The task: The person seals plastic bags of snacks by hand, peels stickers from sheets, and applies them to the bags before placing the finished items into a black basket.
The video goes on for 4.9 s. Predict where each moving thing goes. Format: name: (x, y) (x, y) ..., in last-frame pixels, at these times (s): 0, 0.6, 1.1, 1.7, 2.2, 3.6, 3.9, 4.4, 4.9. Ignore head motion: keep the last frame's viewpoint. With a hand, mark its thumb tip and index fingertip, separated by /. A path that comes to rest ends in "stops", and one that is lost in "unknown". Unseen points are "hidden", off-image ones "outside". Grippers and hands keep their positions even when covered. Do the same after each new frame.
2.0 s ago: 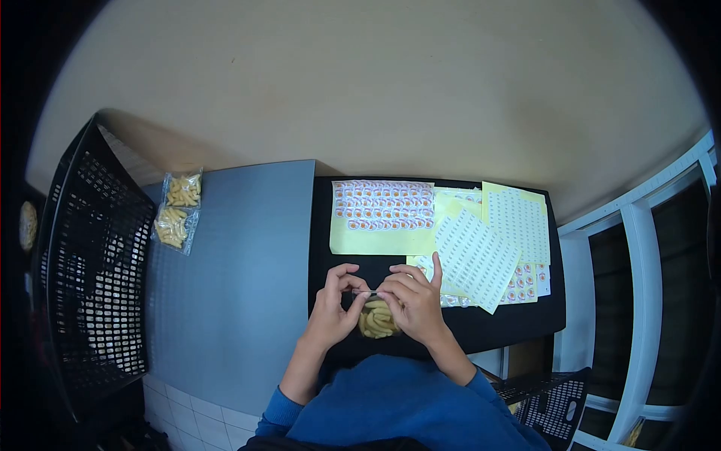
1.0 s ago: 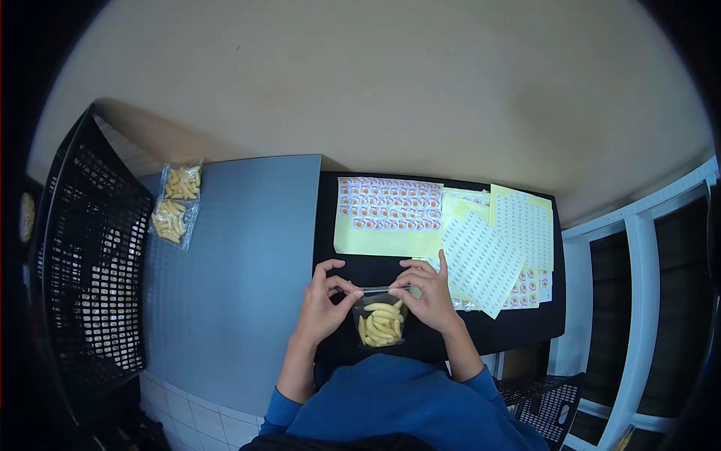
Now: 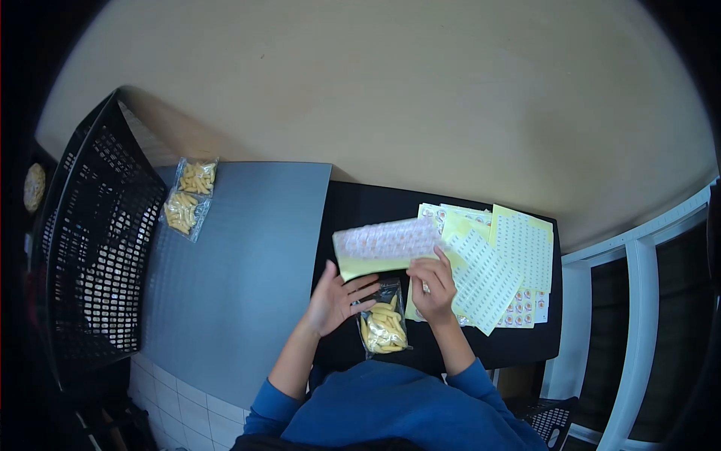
clear bag of yellow snacks: (383, 322) (383, 322) (383, 322) (383, 322) (383, 322) (383, 322) (383, 322) (389, 328) (400, 302)
sheet of round pink and orange stickers: (388, 247) (423, 226) (413, 218) (418, 221) (412, 220) (394, 214) (396, 224) stops
left hand: (338, 267)/(358, 261) (370, 254)/(381, 231) (374, 271)/(379, 237) (375, 263)/(378, 239) (364, 259)/(364, 238) (356, 219)/(349, 204) (372, 226)/(340, 198) (375, 294)/(368, 288) (400, 316)/(392, 282)
right hand: (414, 271)/(409, 272) (455, 297)/(460, 287) (413, 277)/(408, 257) (407, 283)/(403, 273) (403, 288)/(400, 279) (421, 312)/(439, 294) (418, 323)/(424, 321) (414, 307)/(419, 305) (410, 308)/(428, 291)

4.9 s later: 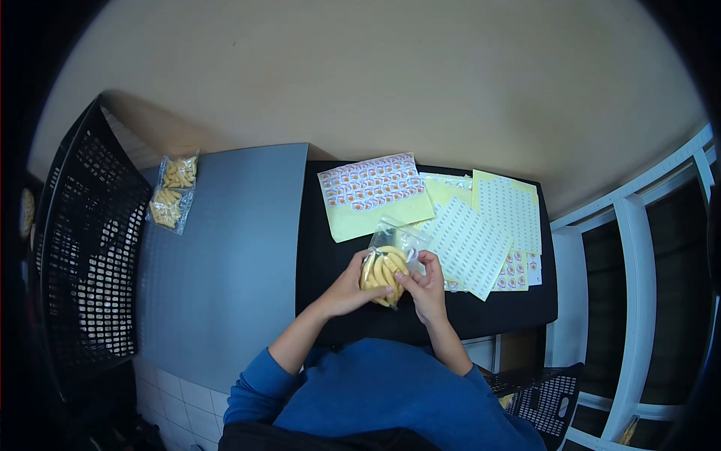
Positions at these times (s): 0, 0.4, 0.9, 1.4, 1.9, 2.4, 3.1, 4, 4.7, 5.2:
clear bag of yellow snacks: (386, 268) (380, 263) (380, 263) (382, 265) (383, 261) (387, 263) (374, 254) (353, 248) (369, 278) (360, 278)
sheet of small white labels: (465, 246) (465, 246) (465, 246) (465, 246) (465, 246) (465, 246) (465, 246) (464, 238) (488, 248) (442, 292)
left hand: (387, 282)/(377, 251) (387, 284)/(376, 249) (385, 272)/(381, 252) (386, 278)/(379, 254) (383, 272)/(376, 249) (382, 267)/(380, 251) (376, 259)/(366, 243) (355, 246)/(346, 238) (368, 283)/(354, 242) (406, 292)/(411, 271)
right hand: (397, 274)/(414, 255) (397, 269)/(401, 266) (391, 273)/(398, 268) (390, 276)/(399, 269) (399, 264)/(425, 228) (396, 262)/(448, 223) (408, 265)/(433, 239) (418, 259)/(436, 235) (491, 276)/(493, 274) (408, 334)/(413, 323)

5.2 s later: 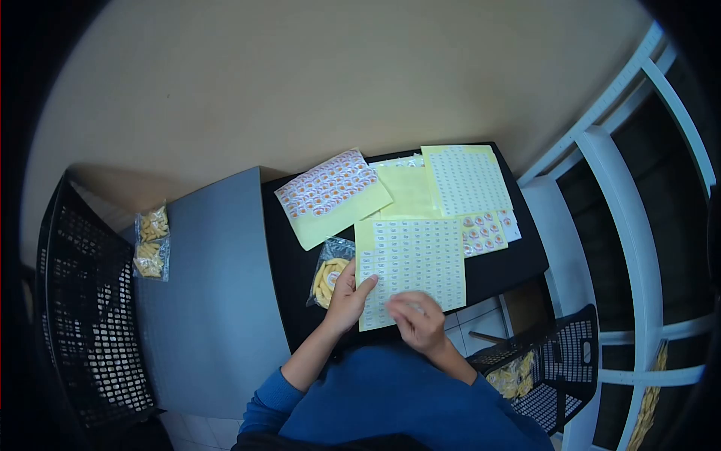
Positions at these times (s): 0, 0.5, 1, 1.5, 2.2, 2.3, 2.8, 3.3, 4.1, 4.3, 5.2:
clear bag of yellow snacks: (331, 276) (331, 276) (331, 276) (341, 280) (368, 291) (367, 292) (365, 298) (380, 308) (535, 408) (536, 422) (479, 372)
sheet of small white labels: (410, 268) (437, 282) (424, 288) (426, 230) stops
left hand: (376, 277)/(377, 257) (404, 306)/(410, 287) (389, 291)/(388, 268) (348, 285)/(319, 256) (380, 294)/(371, 260) (380, 290)/(372, 261) (354, 264)/(358, 270) (359, 271)/(361, 276) (369, 288)/(378, 296) (379, 301)/(387, 303) (474, 416)/(480, 400)
right hand: (387, 317)/(387, 305) (413, 294)/(417, 284) (470, 293)/(510, 279) (465, 244)/(502, 229) (375, 261)/(379, 260) (373, 262)/(379, 262) (369, 267)/(373, 266) (398, 306)/(409, 285) (533, 412)/(532, 413) (536, 424)/(532, 423) (482, 371)/(477, 376)

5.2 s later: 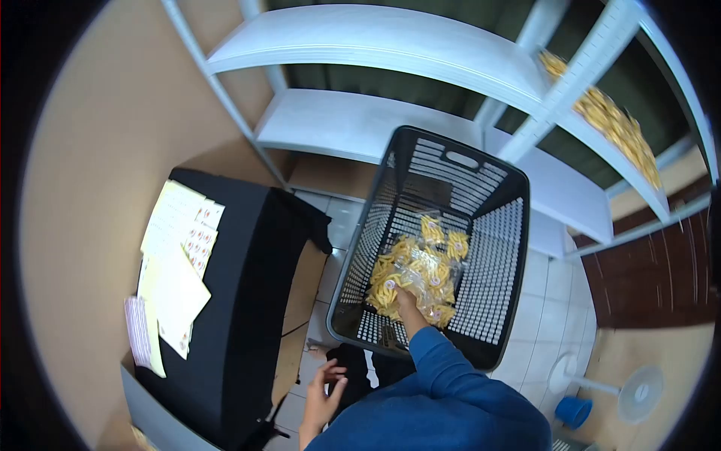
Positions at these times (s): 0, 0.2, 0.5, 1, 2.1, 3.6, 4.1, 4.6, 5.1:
clear bag of yellow snacks: (392, 289) (395, 287) (404, 280) hidden hidden hidden hidden hidden hidden
clear bag of yellow snacks: (140, 439) (140, 439) (140, 439) (140, 439) (141, 444) (124, 414) (119, 421) stops
left hand: (340, 380)/(329, 362) (346, 389)/(331, 373) (321, 401)/(304, 390) outside (164, 449)/outside (117, 407)/(112, 409) (115, 411)/(108, 414) stops
right hand: (393, 286)/(399, 291) (393, 282)/(398, 290) (409, 280)/(411, 283) (367, 291)/(373, 289) (148, 442)/(139, 441) (113, 398)/(110, 393) (111, 407)/(109, 403) stops

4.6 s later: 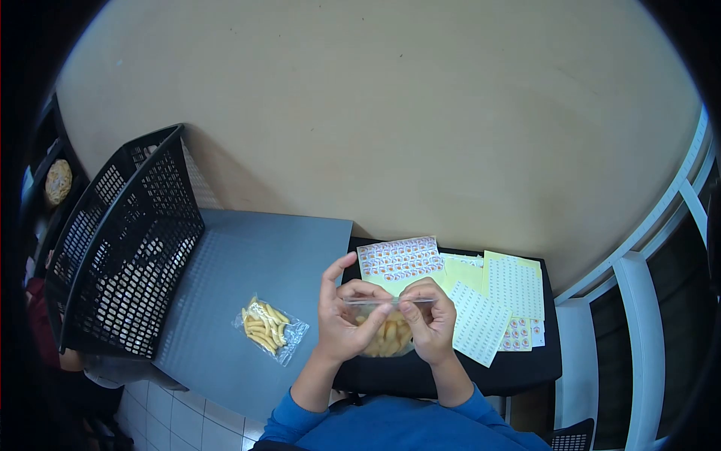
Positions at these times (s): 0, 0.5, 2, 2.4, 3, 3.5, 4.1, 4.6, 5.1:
sheet of small white labels: (477, 322) (477, 322) (477, 322) (477, 322) (465, 316) (478, 305) (451, 276) (443, 252) (443, 250)
clear bag of yellow snacks: (386, 329) (380, 308) (385, 294) (386, 297) (392, 342) (400, 348) stops
left hand: (389, 304)/(355, 261) (380, 292)/(344, 251) (376, 288)/(376, 287) (386, 290)/(381, 288) (384, 313)/(388, 313) (405, 303)/(403, 291) (418, 279)/(421, 265) (415, 282)/(416, 271) (414, 282)/(418, 273)
right hand: (398, 305)/(403, 299) (391, 291)/(393, 289) (391, 287)/(392, 290) (395, 290)/(393, 289) (464, 352)/(467, 328) (489, 343)/(485, 335) (462, 324)/(461, 314) (420, 273)/(423, 259) (422, 272)/(428, 263)

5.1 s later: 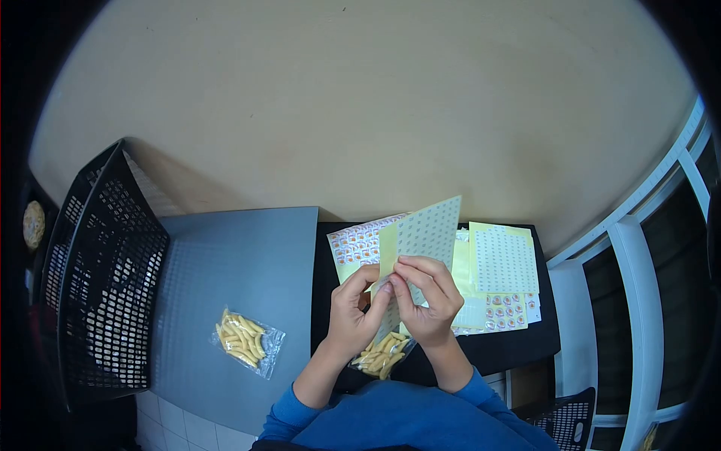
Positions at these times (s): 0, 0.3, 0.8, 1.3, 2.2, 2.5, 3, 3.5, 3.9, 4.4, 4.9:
sheet of round pink and orange stickers: (356, 247) (356, 247) (356, 247) (356, 247) (356, 247) (356, 247) (364, 235) (352, 249) (355, 244) (341, 252) (333, 261)
sheet of small white labels: (419, 248) (409, 251) (459, 257) (453, 266) stops
clear bag of yellow snacks: (383, 353) (383, 353) (383, 353) (382, 324) (382, 325) (378, 329) (374, 338) (370, 344) stops
left hand: (388, 287)/(391, 276) (381, 281)/(384, 271) (387, 309)/(364, 284) (384, 302)/(382, 297) (382, 302)/(388, 296) (380, 301)/(383, 300) (368, 304)/(368, 304) (334, 277)/(348, 265) (343, 281)/(346, 262) (334, 282)/(341, 264) (330, 281)/(340, 265)
right hand: (395, 276)/(401, 266) (408, 279)/(420, 268) (487, 281)/(530, 267) (453, 284)/(456, 281) (388, 297)/(393, 295) (389, 298)/(396, 294) (388, 276)/(381, 268) (405, 288)/(399, 291) (384, 277)/(378, 265) (366, 277)/(366, 268) (364, 281)/(363, 273)

